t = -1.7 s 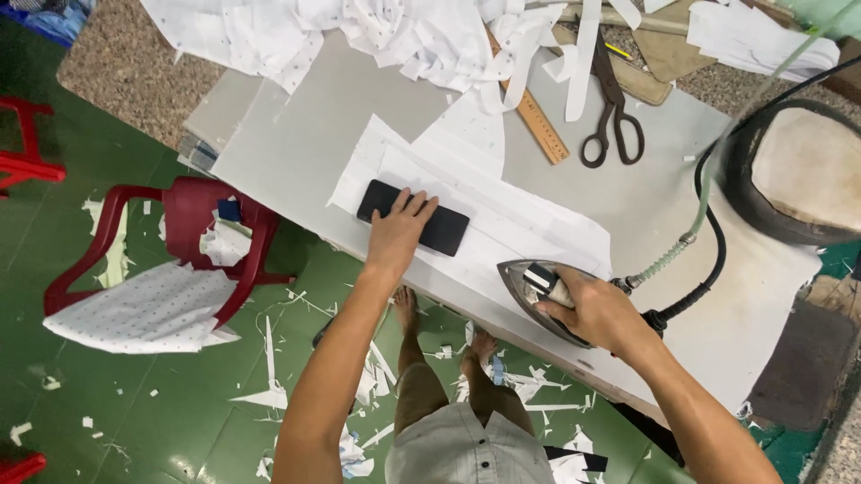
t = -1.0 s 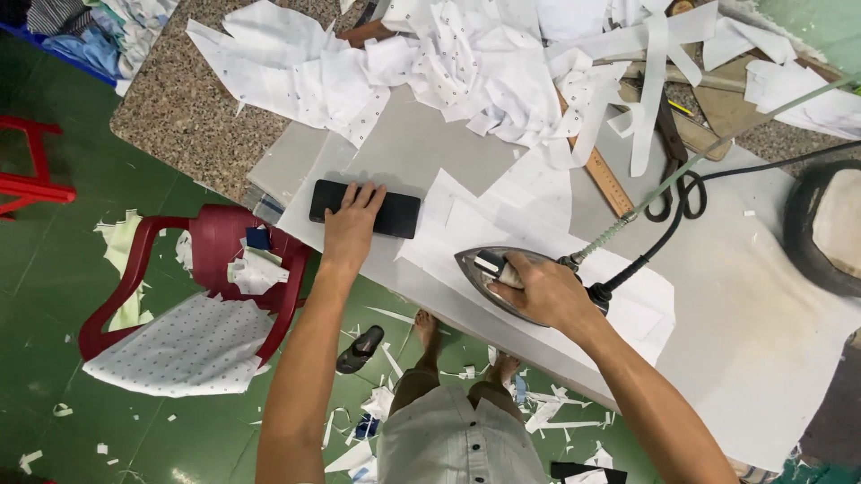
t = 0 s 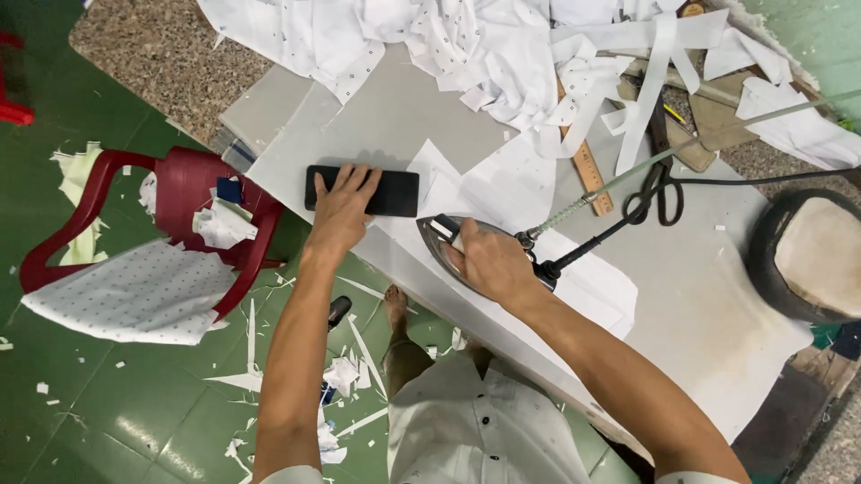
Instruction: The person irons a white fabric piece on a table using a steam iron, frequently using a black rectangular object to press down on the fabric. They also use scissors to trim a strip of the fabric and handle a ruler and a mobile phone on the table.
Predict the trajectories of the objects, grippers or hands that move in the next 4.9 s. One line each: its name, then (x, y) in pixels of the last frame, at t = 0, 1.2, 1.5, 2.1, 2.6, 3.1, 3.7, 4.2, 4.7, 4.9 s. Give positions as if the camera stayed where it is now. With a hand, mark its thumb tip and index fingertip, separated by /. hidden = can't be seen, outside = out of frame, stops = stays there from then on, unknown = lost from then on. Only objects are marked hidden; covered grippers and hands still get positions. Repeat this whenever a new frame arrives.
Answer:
steam iron: (474, 253) (507, 249) (525, 268) (545, 291) (541, 285) (587, 321) (654, 399) (720, 370) stops
black rectangular pressing block: (362, 191) (384, 192) (427, 217) (469, 248) (481, 258) (473, 230) (560, 316) (636, 366) (472, 212) (456, 179)
left hand: (368, 214)/(379, 171) (371, 218)/(398, 180) (410, 240)/(439, 214) (444, 269)/(468, 242) (452, 273)/(474, 244) (449, 251)/(477, 217) (516, 324)/(555, 297) (578, 361)/(622, 344) (456, 231)/(479, 191) (443, 204)/(463, 162)
right hand: (447, 253)/(471, 244) (488, 225)/(508, 232) (520, 237)/(537, 256) (549, 257)/(557, 274) (541, 247)/(553, 267) (556, 308)/(576, 295) (635, 392)/(649, 386) (711, 390)/(750, 373) (593, 331)/(631, 320) (539, 290)/(561, 272)

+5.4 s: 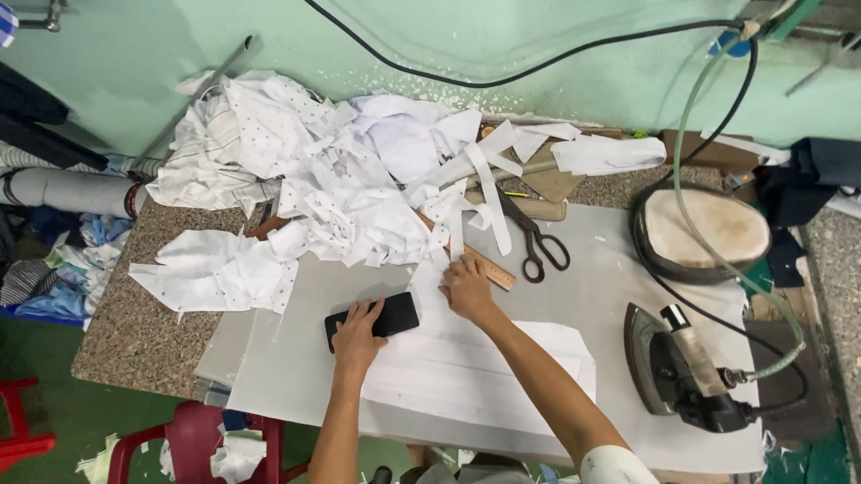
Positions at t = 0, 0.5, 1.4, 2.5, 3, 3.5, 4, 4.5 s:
black rectangular pressing block: (371, 320) (358, 275) (365, 291) stops
long white fabric strip: (456, 233) (478, 295) (552, 414) (520, 416) (523, 408) (479, 379) (466, 378) (466, 378)
left hand: (386, 340)/(382, 300) (370, 294)/(368, 255) (519, 428)/(523, 427) (512, 432)/(510, 426) (493, 445)/(497, 438) (404, 373)/(399, 367) (341, 362)/(337, 355) (471, 401)/(470, 394)
right hand: (441, 287)/(444, 276) (509, 394)/(508, 388) (590, 434)/(588, 404) (531, 431)/(529, 407) (572, 411)/(569, 381) (571, 403)/(570, 387) (627, 423)/(644, 409) (667, 340)/(690, 332)

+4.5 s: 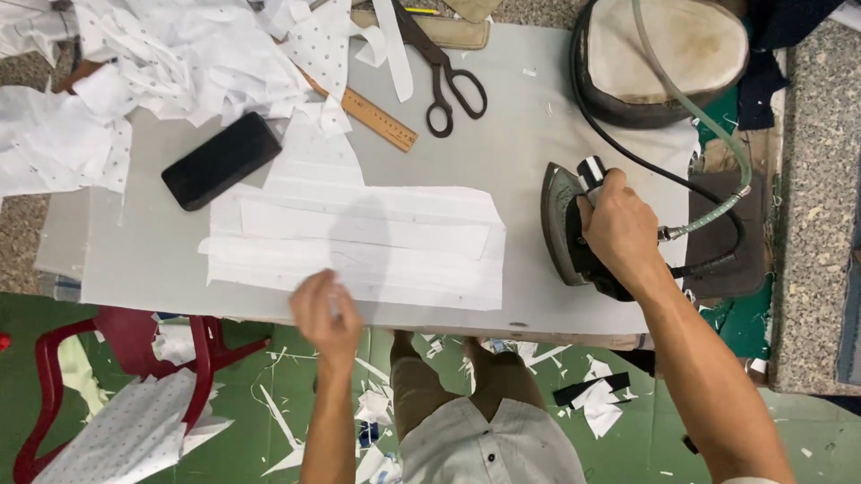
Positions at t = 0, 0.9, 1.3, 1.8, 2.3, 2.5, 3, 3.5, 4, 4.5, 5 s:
steam iron: (596, 231) (578, 304) (569, 313) (564, 314) (561, 313) (561, 312) (562, 306) (582, 262) (606, 263) stops
large dark tailor scissors: (437, 60) (437, 60) (437, 60) (437, 60) (437, 60) (437, 60) (437, 60) (437, 60) (432, 62) (467, 112) (485, 277)
long white fabric strip: (336, 259) (336, 259) (336, 259) (336, 259) (336, 259) (336, 259) (336, 259) (341, 260) (372, 235) (285, 186) (305, 198)
left hand: (336, 285)/(335, 278) (486, 327)/(467, 280) (498, 331)/(478, 282) (498, 329)/(478, 280) (498, 326)/(479, 281) (498, 326)/(479, 281) (498, 325)/(479, 280) (446, 283)/(436, 260) (358, 232)/(360, 219) (356, 262)/(359, 232) (401, 293)/(388, 261)
right hand: (582, 203)/(611, 192) (565, 309)/(583, 275) (559, 327)/(573, 293) (549, 330)/(563, 296) (545, 330)/(558, 296) (545, 327)/(559, 294) (544, 320)/(558, 286) (576, 249)/(603, 229) (451, 130)/(455, 98) (468, 170)/(482, 129) (487, 328)/(484, 304)

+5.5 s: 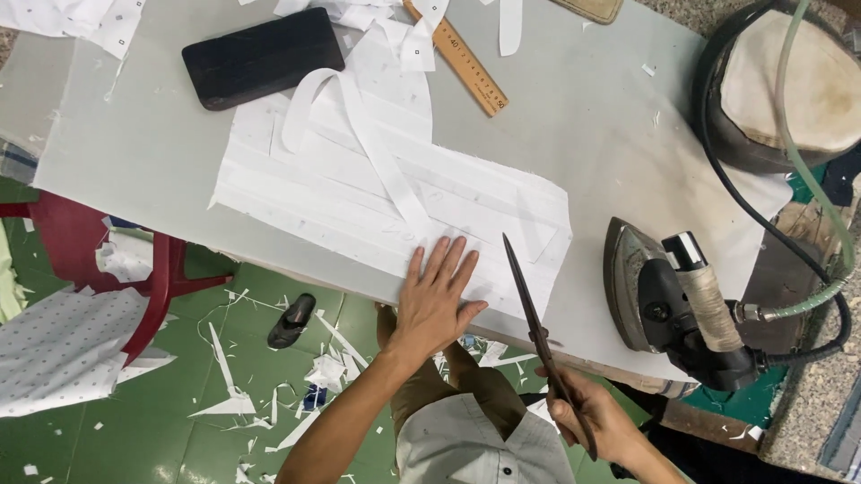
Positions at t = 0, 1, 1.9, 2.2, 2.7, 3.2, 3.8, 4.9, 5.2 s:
large dark tailor scissors: (542, 350) (508, 354) (501, 345) (505, 343) (507, 340) (507, 339) (559, 126) (551, 124) (551, 124)
long white fabric strip: (373, 145) (374, 141) (374, 147) (375, 149) (375, 150) (377, 147) (391, 199) (379, 221) (379, 225)
left hand: (487, 301)/(476, 251) (463, 293)/(444, 243) (459, 291)/(442, 244) (459, 291)/(442, 243) (460, 291)/(443, 244) (461, 293)/(443, 244) (411, 315)/(421, 316) (507, 283)/(516, 270) (511, 336)/(508, 288)
right hand: (552, 402)/(532, 376) (518, 397)/(506, 392) (503, 387)/(503, 382) (509, 388)/(510, 387) (516, 383)/(515, 381) (512, 384)/(516, 387) (545, 174)/(567, 144) (625, 393)/(632, 382) (678, 288)/(691, 266)

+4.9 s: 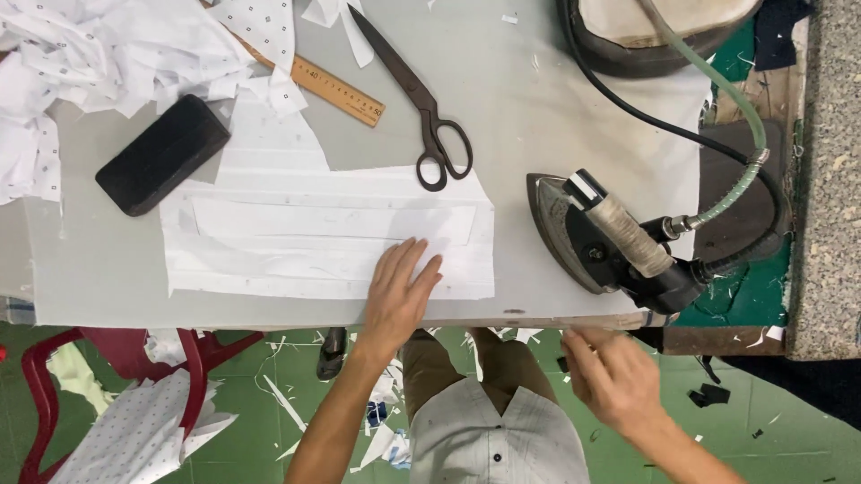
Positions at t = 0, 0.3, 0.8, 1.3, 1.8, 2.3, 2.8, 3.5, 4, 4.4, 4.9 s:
steam iron: (608, 239) (605, 235) (586, 286) (570, 298) (560, 298) (557, 294) (560, 295) (538, 282) (466, 264) (456, 290) (473, 278)
left hand: (437, 273)/(436, 260) (464, 319)/(444, 276) (495, 316)/(474, 269) (493, 312)/(473, 267) (492, 312)/(473, 267) (461, 307)/(439, 262) (406, 298)/(378, 257) (404, 293)/(376, 258) (398, 299)/(367, 265) outside (363, 440)/(381, 432)
right hand: (568, 345)/(568, 333) (590, 226)/(608, 197) (586, 295)/(599, 247) (557, 323)/(573, 280) (540, 322)/(557, 278) (532, 318)/(562, 299) (537, 321)/(566, 297) (514, 309)/(536, 279) (441, 288)/(452, 252) (476, 320)/(455, 293) (547, 299)/(495, 291)

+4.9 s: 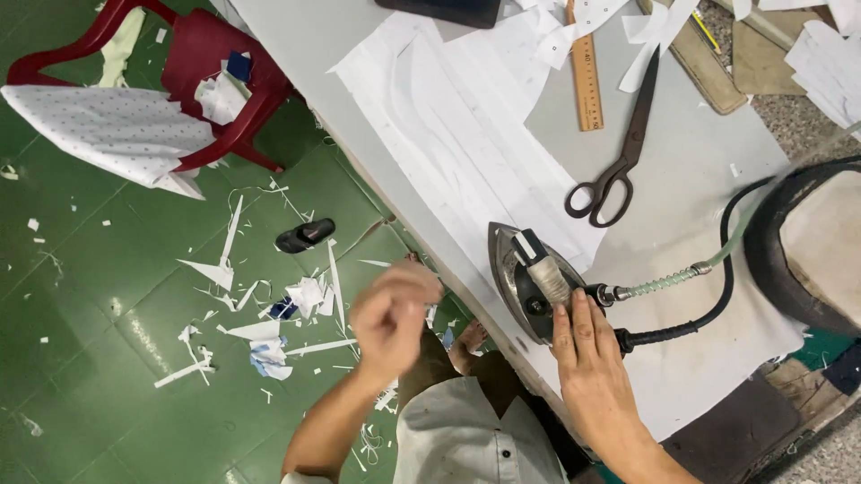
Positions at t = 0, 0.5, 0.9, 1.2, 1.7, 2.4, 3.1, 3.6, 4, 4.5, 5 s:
steam iron: (541, 285) (540, 273) (540, 272) (542, 273) (543, 273) (536, 277) (539, 272) (539, 269) (539, 270) (513, 231) (515, 234)
left hand: (418, 294)/(433, 303) (463, 211)/(469, 174) (393, 135)/(387, 98) (302, 84)/(302, 70) (423, 162)/(415, 169) (387, 242)/(382, 233) (399, 172)/(391, 184) (421, 171)/(419, 135) (432, 178)/(441, 136) (429, 179)/(439, 137) (413, 157)/(418, 108)
right hand: (578, 351)/(562, 307) (514, 274)/(550, 263) (518, 272)/(550, 267) (520, 275)/(552, 269) (520, 273)/(546, 259) (513, 274)/(546, 270) (512, 273)/(546, 265) (513, 273)/(546, 265) (513, 277)/(547, 266) (487, 233)/(522, 231) (491, 239)/(526, 238)

